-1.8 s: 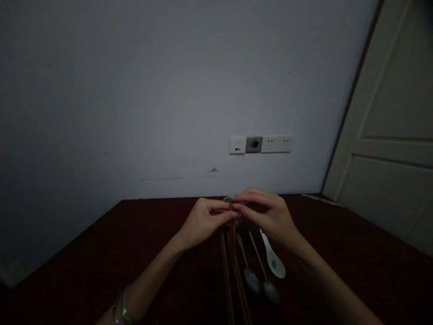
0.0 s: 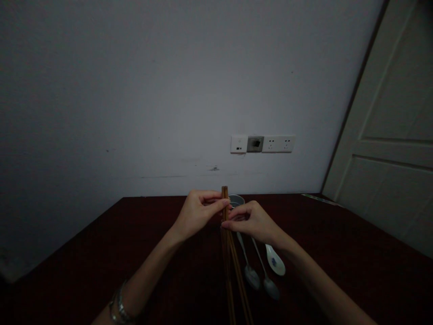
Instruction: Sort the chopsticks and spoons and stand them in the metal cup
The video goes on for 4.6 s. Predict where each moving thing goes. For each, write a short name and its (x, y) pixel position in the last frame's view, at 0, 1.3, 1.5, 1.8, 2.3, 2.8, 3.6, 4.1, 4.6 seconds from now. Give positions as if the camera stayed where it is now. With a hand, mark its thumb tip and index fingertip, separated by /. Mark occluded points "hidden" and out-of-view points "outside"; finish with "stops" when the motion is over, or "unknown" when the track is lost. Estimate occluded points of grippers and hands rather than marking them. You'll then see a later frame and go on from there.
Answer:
pair of wooden chopsticks: (225, 232) (236, 174) (232, 181) (231, 188) (230, 191) stops
left hand: (230, 201)/(232, 206) (194, 209)/(194, 205) (195, 210)/(197, 206) (195, 211)/(196, 207) (194, 212)/(197, 208) (194, 212)/(197, 208) (195, 212)/(198, 209) stops
right hand: (224, 225)/(225, 229) (234, 165)/(234, 167) (231, 172)/(231, 175) (230, 180)/(230, 182) (229, 185)/(229, 187) (229, 186)/(229, 189) (229, 187)/(230, 185) (232, 183)/(231, 185) (271, 205)/(270, 203)

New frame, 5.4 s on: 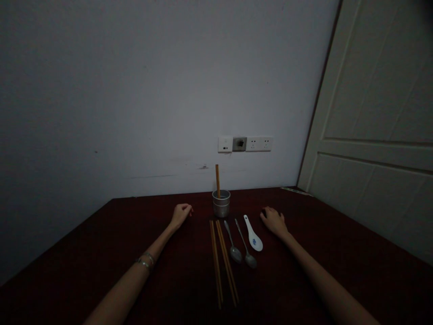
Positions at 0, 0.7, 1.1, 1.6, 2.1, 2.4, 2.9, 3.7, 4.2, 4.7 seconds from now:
pair of wooden chopsticks: (216, 258) (216, 257) (217, 259) (217, 260) (213, 246) (213, 227) (216, 218) (215, 215) (213, 213) (221, 219)
left hand: (191, 207)/(193, 213) (217, 237)/(209, 236) (217, 235)/(211, 234) (216, 235)/(212, 233) (213, 220)/(208, 221) (214, 199)/(210, 201) (217, 191)/(213, 192) (216, 180)/(218, 184) (216, 183)/(219, 186) (225, 191)/(229, 193)
right hand: (262, 214)/(262, 211) (263, 215)/(263, 212) (264, 215)/(263, 212) (264, 215)/(263, 212) (263, 208)/(263, 206) (240, 199)/(236, 195) (211, 206)/(209, 209) (212, 208)/(207, 209) (220, 206)/(213, 202) (230, 188)/(225, 180)

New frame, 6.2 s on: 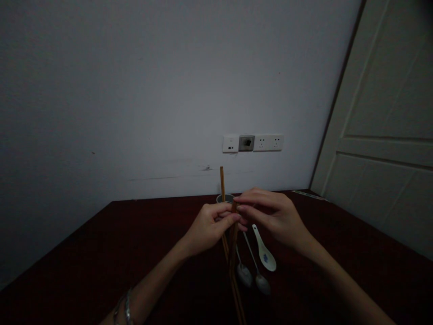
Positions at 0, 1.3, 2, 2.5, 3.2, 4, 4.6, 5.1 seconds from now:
pair of wooden chopsticks: (233, 244) (218, 237) (218, 237) (226, 225) (232, 174) (228, 192) stops
left hand: (241, 215)/(248, 219) (221, 196)/(224, 199) (222, 197)/(225, 201) (197, 181)/(201, 185) (170, 204)/(174, 206) (172, 203)/(176, 208) stops
right hand: (244, 208)/(235, 202) (216, 228)/(216, 228) (215, 228)/(218, 233) (223, 215)/(225, 220) (230, 168)/(231, 170) (227, 185)/(227, 188) (227, 188)/(227, 191) (226, 190)/(226, 192)

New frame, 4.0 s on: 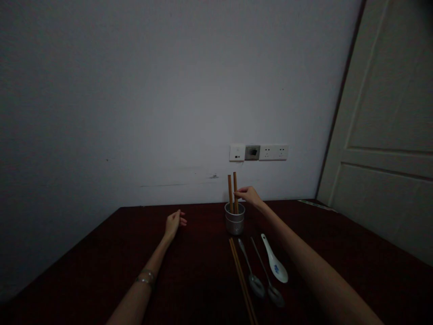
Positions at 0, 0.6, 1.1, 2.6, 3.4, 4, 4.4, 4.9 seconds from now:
pair of wooden chopsticks: (241, 278) (241, 278) (241, 278) (241, 278) (241, 278) (248, 292) (247, 292) (244, 292)
left hand: (181, 209)/(184, 215) (180, 210)/(184, 215) (179, 210)/(184, 216) (180, 211)/(185, 217) (204, 226)/(200, 235) (240, 250)/(230, 249) (238, 249)/(232, 249) (237, 248)/(231, 247)

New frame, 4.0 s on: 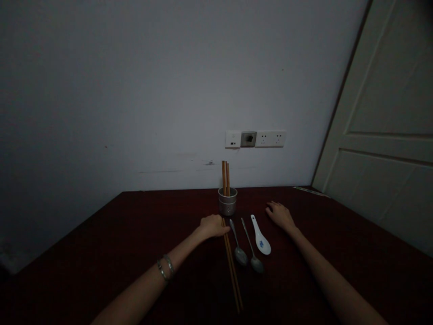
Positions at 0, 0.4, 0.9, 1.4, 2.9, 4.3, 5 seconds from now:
pair of wooden chopsticks: (231, 261) (231, 262) (228, 261) (223, 236) (227, 205) (222, 207) (221, 207)
left hand: (229, 228)/(221, 228) (228, 228)/(223, 228) (227, 226)/(222, 226) (225, 196)/(219, 204) (230, 179)/(229, 180) (229, 181)/(231, 179) (228, 183)/(230, 181)
right hand: (268, 208)/(267, 204) (267, 208)/(267, 204) (267, 209)/(267, 204) (266, 202)/(268, 195) (224, 200)/(218, 202) (234, 172)/(230, 166) (226, 176)/(223, 169)

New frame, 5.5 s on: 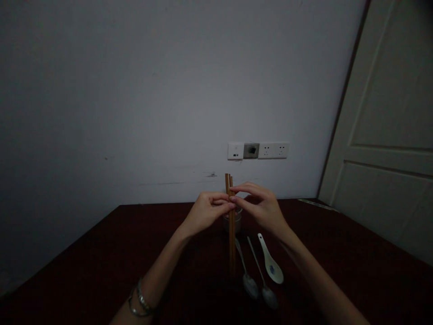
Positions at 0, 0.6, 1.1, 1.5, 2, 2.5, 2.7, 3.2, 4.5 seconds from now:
pair of wooden chopsticks: (232, 235) (233, 234) (231, 234) (224, 228) (218, 223) (217, 225) (216, 226) (233, 196) (237, 200)
left hand: (235, 206)/(239, 204) (235, 207)/(240, 206) (235, 207)/(239, 205) (226, 198)/(229, 197) (218, 194)/(219, 195) (219, 195)/(220, 196) (219, 196)/(219, 196) (197, 191)/(197, 190) (184, 208)/(185, 209)
right hand: (234, 199)/(229, 193) (235, 199)/(231, 185) (233, 200)/(230, 194) (246, 192)/(241, 187) (217, 218)/(216, 218) (214, 218)/(217, 222) (214, 219)/(217, 223) (232, 188)/(233, 191) (235, 195)/(236, 197)

